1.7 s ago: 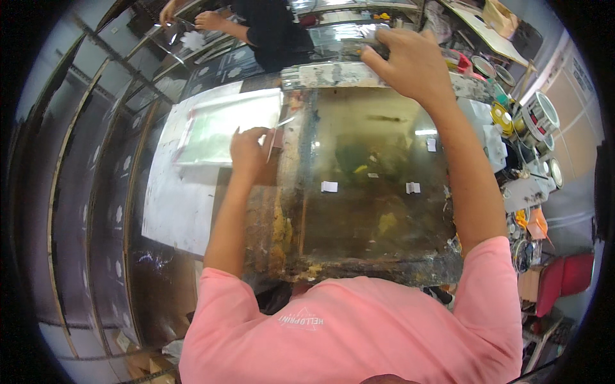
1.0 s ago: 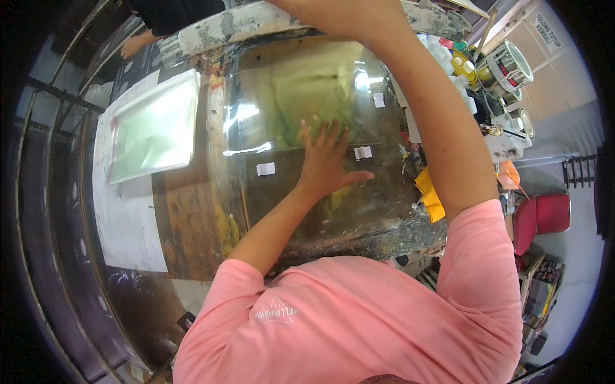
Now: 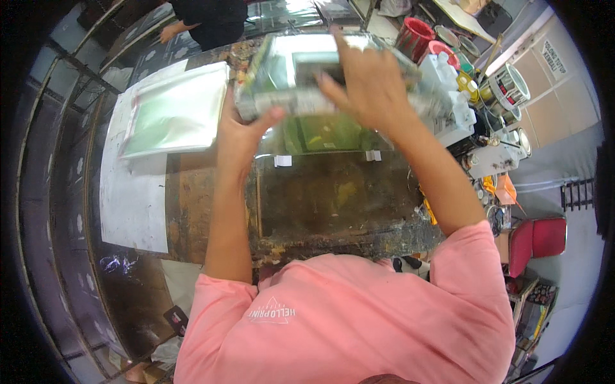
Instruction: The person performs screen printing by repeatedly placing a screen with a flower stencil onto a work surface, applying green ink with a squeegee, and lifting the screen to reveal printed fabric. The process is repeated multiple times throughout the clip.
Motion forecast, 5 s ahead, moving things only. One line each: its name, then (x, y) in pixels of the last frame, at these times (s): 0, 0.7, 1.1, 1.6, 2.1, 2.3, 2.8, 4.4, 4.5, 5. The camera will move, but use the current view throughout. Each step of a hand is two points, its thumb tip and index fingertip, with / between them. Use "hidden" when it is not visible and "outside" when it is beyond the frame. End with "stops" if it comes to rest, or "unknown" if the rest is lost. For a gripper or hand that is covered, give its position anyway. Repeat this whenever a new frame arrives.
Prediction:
hinged screen printing frame: (327, 75) (329, 100) (330, 99) (331, 97) (333, 65) (337, 38) (338, 24) (317, 31) (325, 29) (332, 22)
wooden squeegee: (332, 73) (334, 111) (322, 63) (336, 137) (339, 67) (331, 15) outside outside outside hidden
clear plastic sheet: (322, 130) (322, 130) (322, 130) (322, 130) (322, 130) (324, 112) (335, 106) (168, 37) hidden hidden
clear plastic sheet: hidden hidden hidden hidden hidden hidden hidden (179, 112) (218, 116) (321, 111)
left hand: (292, 118)/(270, 100) (302, 181)/(267, 147) (302, 180)/(264, 143) (299, 175)/(264, 142) (284, 126)/(240, 97) (296, 157)/(262, 129) (301, 116)/(279, 97) (208, 119)/(207, 117) (267, 117)/(260, 117) (376, 176)/(359, 128)
right hand: (322, 76)/(340, 62) (323, 122)/(328, 110) (311, 67)/(321, 62) (325, 143)/(337, 130) (327, 69)/(345, 57) (323, 16)/(345, 14) outside (326, 9)/(345, 0) (325, 4)/(347, 2) outside

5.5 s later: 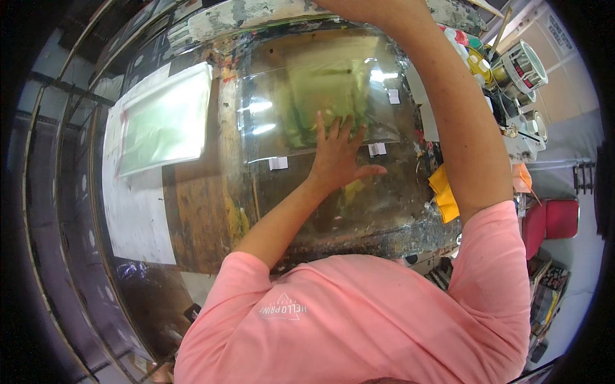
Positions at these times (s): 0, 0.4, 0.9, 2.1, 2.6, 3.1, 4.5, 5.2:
hinged screen printing frame: (307, 8) (310, 11) (316, 88) (320, 86) (322, 84) (303, 37) (284, 22) (305, 15)
wooden squeegee: hidden hidden (336, 114) (315, 46) (336, 142) (299, 1) outside outside
clear plastic sheet: (319, 108) (320, 109) hidden hidden hidden (317, 105) (191, 102) (191, 102)
left hand: (382, 174)/(362, 125) (378, 161)/(356, 117) (299, 161)/(266, 134) (304, 180)/(259, 145) (299, 168)/(256, 141) (300, 154)/(260, 127) (198, 148)/(182, 136) (278, 127)/(272, 124)
right hand: outside outside (329, 122)/(334, 103) (307, 54)/(315, 44) (329, 152)/(342, 136) (294, 3)/outside outside outside

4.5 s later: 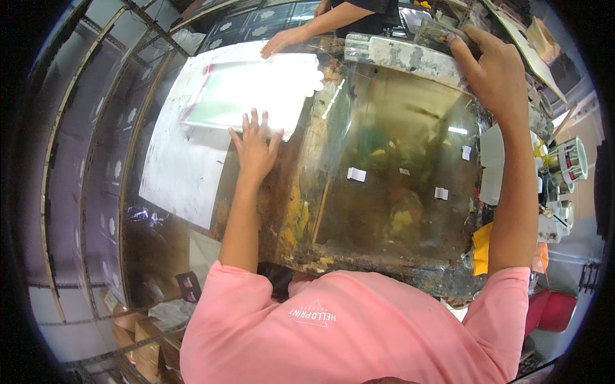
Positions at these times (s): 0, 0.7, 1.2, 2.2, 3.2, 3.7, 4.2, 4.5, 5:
hinged screen printing frame: (423, 60) (444, 63) (445, 57) (442, 64) (412, 124) (414, 122) (415, 121) (428, 113) (438, 69)
wooden squeegee: (450, 36) (452, 34) hidden hidden (408, 165) (411, 76) (411, 165) (423, 149) (446, 42)
clear plastic sheet: hidden (324, 113) (402, 138) (400, 137) hidden hidden hidden (403, 179) (405, 136)
left hand: (280, 130)/(266, 112) (367, 142)/(358, 137) (439, 213)/(432, 161) (439, 214)/(445, 166) (368, 198)/(341, 155) (369, 197)/(341, 154) (370, 191)/(339, 147) (376, 159)/(339, 122) (372, 187)/(339, 146)
right hand: (452, 40)/(463, 36) (448, 37)/(467, 46) (450, 26)/(465, 38) (448, 37)/(462, 40) (404, 177)/(410, 162) (405, 78)/(413, 75) (402, 170)/(417, 163) (420, 154)/(433, 143) (444, 40)/(457, 34)

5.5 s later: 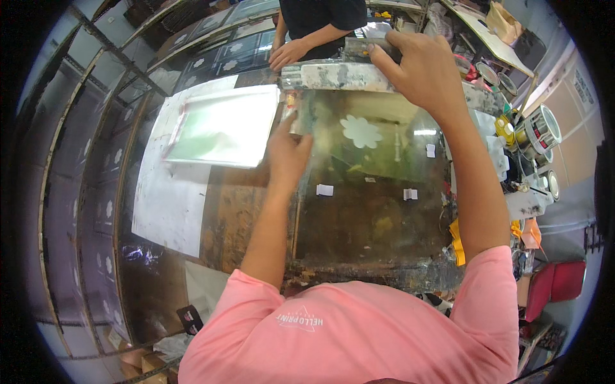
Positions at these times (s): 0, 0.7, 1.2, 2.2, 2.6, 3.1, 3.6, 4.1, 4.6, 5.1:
hinged screen printing frame: (375, 75) (371, 71) (370, 75) (376, 71) (378, 74) (377, 76) (373, 83) (382, 80) (375, 79) (374, 136)
wooden squeegee: (381, 48) (382, 48) (377, 47) hidden hidden hidden hidden hidden hidden (376, 170)
clear plastic sheet: (356, 132) (248, 105) (248, 105) hidden hidden hidden hidden hidden hidden hidden
clear plastic sheet: hidden hidden (225, 128) (362, 146) (362, 147) (363, 149) (362, 148) (363, 152) (365, 151) hidden
left hand: (307, 138)/(294, 117) (238, 150)/(224, 139) (234, 144)/(226, 145) (409, 212)/(395, 166) unknown
right hand: (375, 52)/(393, 44) (376, 50)/(392, 41) (372, 47)/(391, 35) (375, 36)/(392, 40) (373, 33)/(395, 40) (374, 42)/(397, 46) (375, 54)/(397, 48) (373, 35)/(396, 39) (372, 41)/(395, 28) (373, 179)/(385, 173)

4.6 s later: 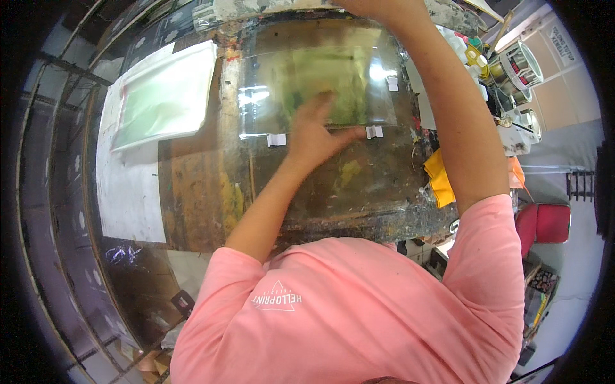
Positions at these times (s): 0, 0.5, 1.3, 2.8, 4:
hinged screen printing frame: (312, 5) (324, 73) (324, 71) (307, 2) outside
wooden squeegee: hidden (331, 110) (317, 37) outside outside
clear plastic sheet: (317, 91) hidden hidden (318, 89) (190, 71)
left hand: (361, 134)/(331, 95) (298, 142)/(262, 118) (301, 158)/(257, 122) (303, 135)/(258, 113) (172, 113)/(148, 106)
right hand: outside (328, 120)/(342, 112) (310, 40)/(322, 38) outside outside

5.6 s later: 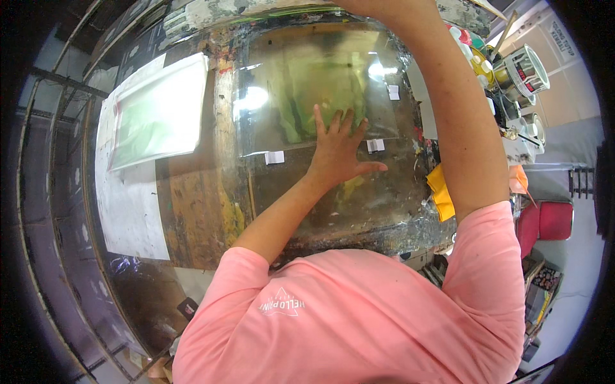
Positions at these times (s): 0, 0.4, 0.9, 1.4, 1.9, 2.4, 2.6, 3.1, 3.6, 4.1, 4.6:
hinged screen printing frame: (312, 5) (304, 4) (316, 78) (322, 81) (321, 77) (321, 77) (321, 72) (304, 18) (306, 5) (291, 6) outside
wooden squeegee: hidden hidden (333, 116) (326, 97) (316, 38) (335, 128) (334, 114) outside outside outside outside
clear plastic sheet: (315, 101) (312, 99) hidden hidden hidden hidden hidden (314, 96) (320, 89) (204, 85) (171, 49)
left hand: (384, 170)/(363, 116) (380, 158)/(361, 113) (295, 155)/(260, 124) (296, 171)/(261, 139) (299, 169)/(253, 132) (295, 161)/(250, 129) (284, 142)/(243, 116) (295, 160)/(250, 130) (280, 102)/(257, 83) (156, 113)/(142, 103) (183, 135)/(170, 124)
right hand: outside outside (325, 122)/(334, 106) (319, 111)/(326, 97) (308, 43)/(317, 35) (327, 134)/(340, 119) (326, 121)/(340, 104) outside outside outside outside

